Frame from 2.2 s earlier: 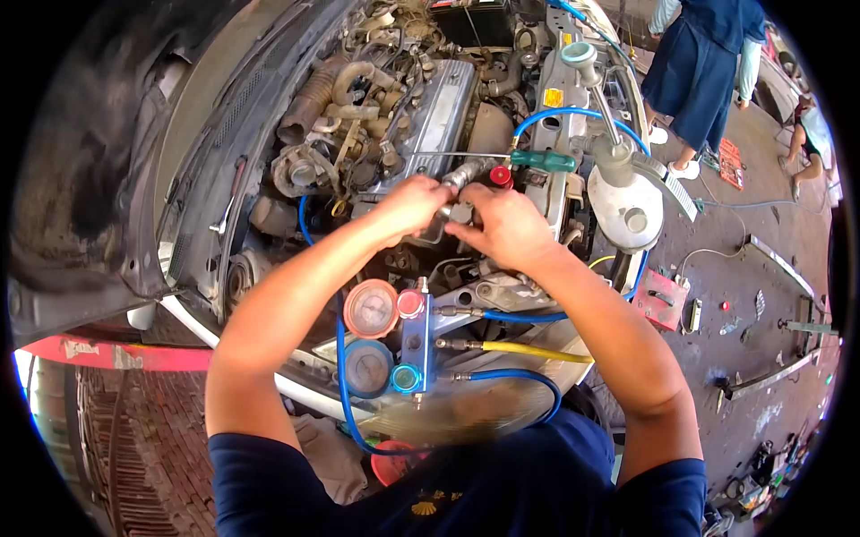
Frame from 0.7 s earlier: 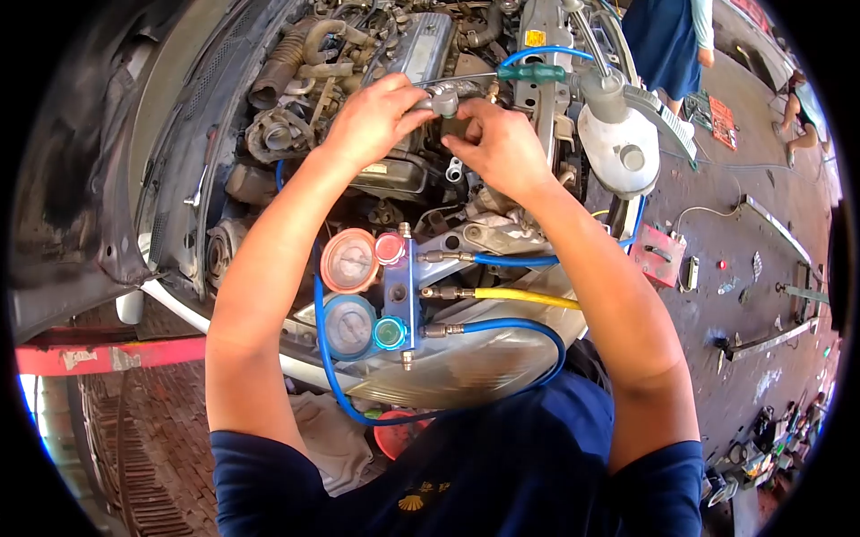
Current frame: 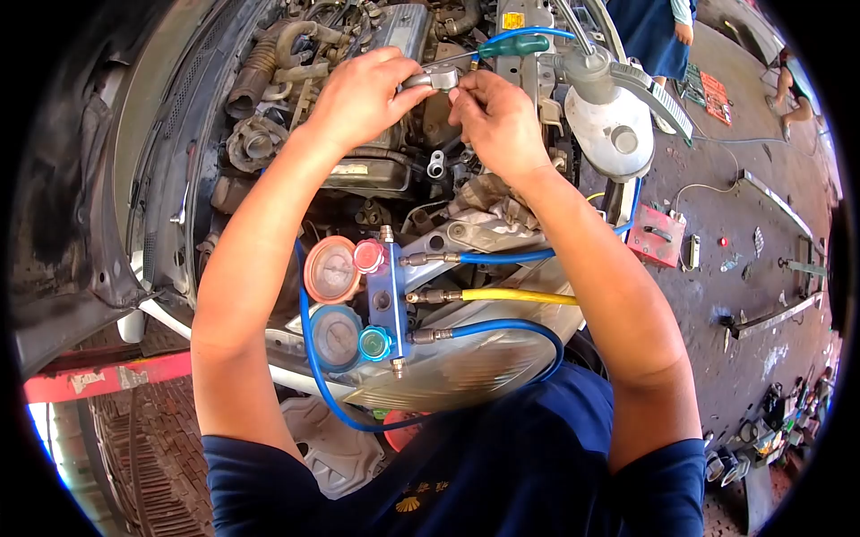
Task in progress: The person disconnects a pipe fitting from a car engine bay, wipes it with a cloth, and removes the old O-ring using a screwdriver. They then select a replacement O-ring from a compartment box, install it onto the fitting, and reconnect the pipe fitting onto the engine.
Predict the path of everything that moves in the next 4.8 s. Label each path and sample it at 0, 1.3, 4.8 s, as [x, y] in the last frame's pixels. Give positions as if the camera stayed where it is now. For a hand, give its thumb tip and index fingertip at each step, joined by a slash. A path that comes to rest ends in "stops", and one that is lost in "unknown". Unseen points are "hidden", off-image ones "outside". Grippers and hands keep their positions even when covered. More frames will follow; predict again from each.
silver pipe fitting: [442, 79] [463, 125] hidden
left hand: [427, 92]/[412, 76] [389, 125]/[399, 108] outside/[491, 535]
right hand: [450, 97]/[459, 100] [565, 203]/[570, 194] [640, 393]/[642, 392]

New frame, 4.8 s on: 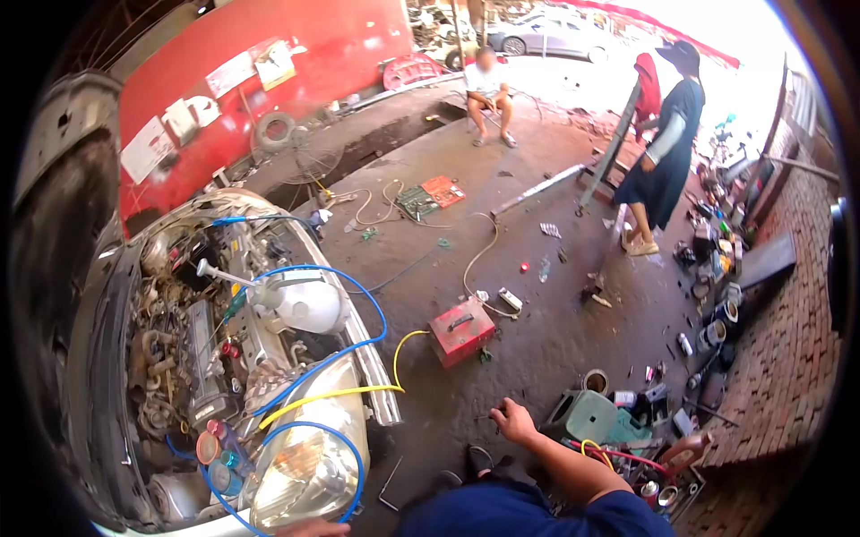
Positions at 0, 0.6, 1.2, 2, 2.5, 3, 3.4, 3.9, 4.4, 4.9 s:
small green-handled screwdriver: hidden [456, 534] outside hidden hidden hidden hidden hidden hidden [580, 496]
gray and white striped cloth: hidden hidden outside hidden hidden hidden hidden outside [554, 529] [538, 467]
left hand: outside/[343, 533] [395, 526]/[400, 525] [429, 533]/[427, 533] outside outside outside outside outside outside/[591, 513] [528, 461]/[551, 452]
right hand: [492, 412]/[500, 410] outside/[441, 531] outside outside outside outside outside outside [568, 529]/[558, 527] [591, 496]/[577, 481]

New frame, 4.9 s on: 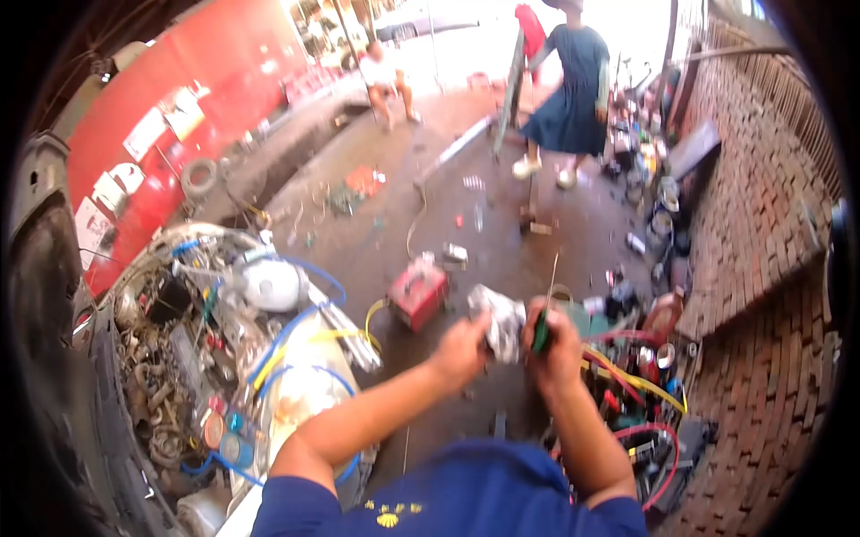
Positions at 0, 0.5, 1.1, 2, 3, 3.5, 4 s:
small green-handled screwdriver: [543, 322] [529, 295] hidden hidden [496, 326] hidden hidden
gray and white striped cloth: [499, 322] [515, 322] [519, 344] [513, 359] [507, 365] [509, 350] [492, 333]
left hand: [484, 314]/[504, 304] [523, 331]/[536, 322] [531, 316]/[531, 304] [525, 312]/[518, 323] [515, 324]/[516, 338] [500, 319]/[498, 335] [489, 320]/[485, 326]
right hand: [552, 316]/[533, 310] [535, 316]/[525, 299] [541, 332]/[525, 314] [524, 358]/[513, 340] [509, 365]/[496, 358] [531, 343]/[527, 336] [506, 341]/[491, 332]

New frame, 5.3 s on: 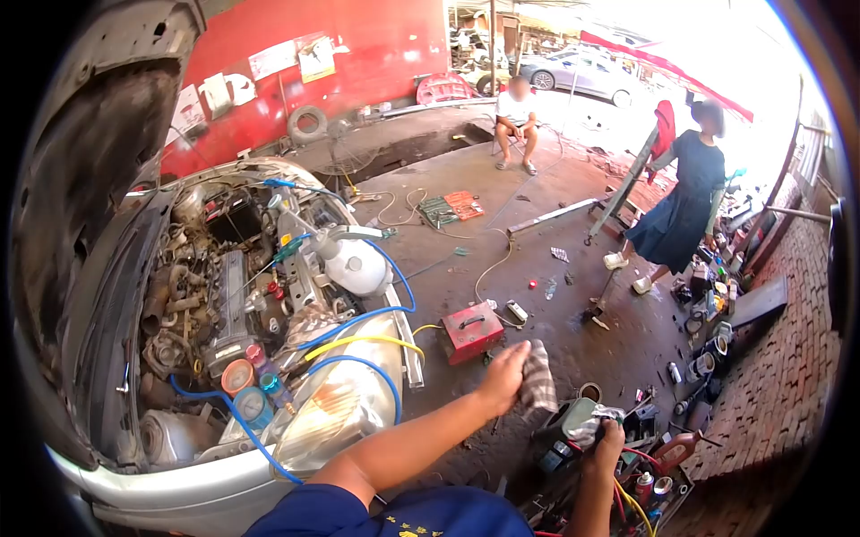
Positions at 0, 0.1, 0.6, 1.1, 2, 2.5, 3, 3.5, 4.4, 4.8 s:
small green-handled screwdriver: hidden hidden [621, 404] [593, 468] [594, 496] [594, 511] [592, 477] [616, 477] hidden hidden
gray and white striped cloth: [540, 380] [530, 364] [587, 404] [598, 456] outside [589, 495] [581, 472] [585, 474] [580, 463] [578, 427]
left hand: [526, 343]/[539, 349] [521, 333]/[533, 341] [571, 384]/[591, 391] [593, 447]/[596, 457] [575, 514]/[570, 518] [582, 498]/[583, 504] [584, 480]/[585, 489] [593, 455]/[596, 458] [612, 441]/[611, 453] [589, 423]/[590, 404]
right hand: [607, 421]/[603, 413] [615, 426]/[611, 419] [603, 409]/[602, 392] [586, 475]/[598, 461] outside [586, 516]/[595, 498] [580, 485]/[589, 462] [605, 481]/[610, 465] [623, 453]/[602, 429] [601, 419]/[563, 404]

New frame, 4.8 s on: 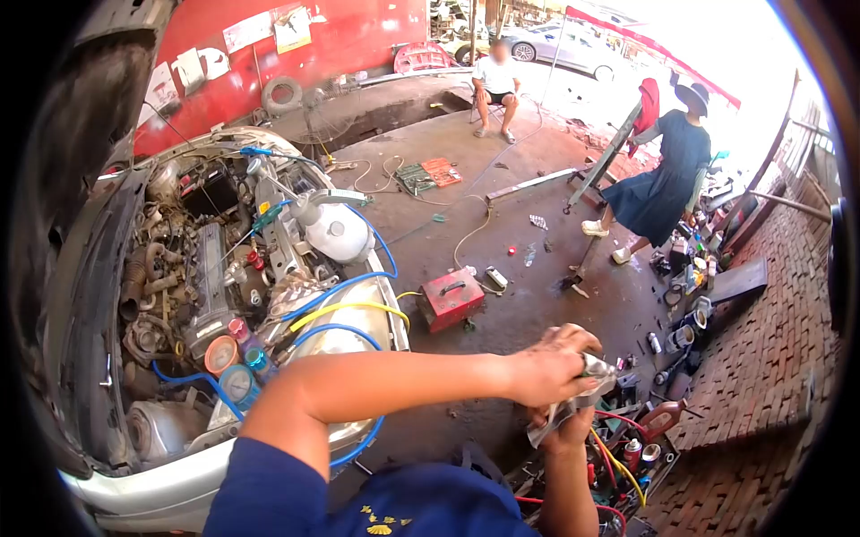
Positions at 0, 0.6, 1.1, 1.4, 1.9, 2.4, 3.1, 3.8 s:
small green-handled screwdriver: hidden hidden [428, 298] [381, 286] [301, 264] [329, 224] [340, 235] [339, 259]
gray and white striped cloth: [578, 389] [493, 295] [418, 305] [390, 292] [345, 275] [338, 212] [328, 206] [178, 310]
left hand: [590, 385]/[589, 366] [499, 270]/[504, 265] [408, 311]/[377, 262] [222, 293]/[218, 286] [324, 261]/[319, 267] [318, 211]/[316, 222] [310, 210]/[318, 211] [164, 271]/[164, 255]
right hand: [599, 381]/[560, 367] [494, 297]/[470, 290] [428, 289]/[408, 301] [391, 287]/[381, 297] [340, 286]/[325, 282] [379, 229]/[375, 206] [339, 233]/[342, 261] [339, 266]/[332, 260]

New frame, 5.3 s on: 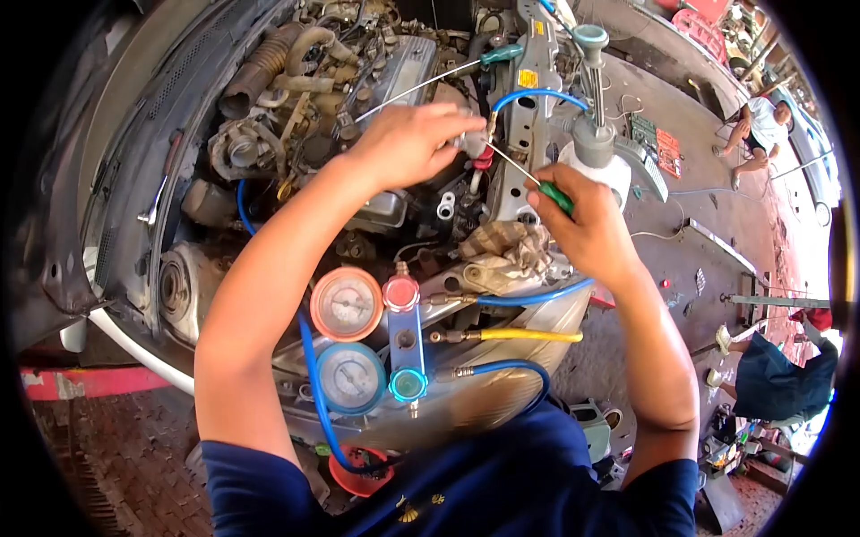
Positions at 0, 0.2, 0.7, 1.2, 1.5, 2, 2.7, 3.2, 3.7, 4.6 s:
silver pipe fitting: [472, 144] [459, 159] [449, 171] [446, 166] [446, 166] [446, 166] [446, 166] [446, 166] [455, 144] [497, 110]
long socket wrench with teal handle: [473, 63] [473, 63] [473, 63] [473, 63] [459, 87] [473, 19] [750, 342] hidden hidden hidden
small green-handled screwdriver: [546, 189] [563, 207] [604, 247] [572, 256] [578, 286] [609, 306] [593, 369] [616, 315] [510, 212] [525, 138]
left hand: [452, 147]/[485, 123] [433, 170]/[470, 139] [425, 186]/[456, 153] [401, 81]/[403, 74] [415, 98]/[411, 95] [411, 60]/[407, 57] [753, 313]/[754, 301] [473, 161]/[450, 137] [430, 152]/[463, 125] [476, 117]/[498, 99]
right hand: [536, 200]/[537, 183] [555, 218]/[558, 209] [591, 254]/[592, 249] [556, 266]/[560, 267] [561, 292]/[566, 290] [598, 311]/[599, 312] [584, 375]/[585, 367] [614, 328]/[619, 306] [525, 235]/[504, 203] [551, 161]/[532, 140]

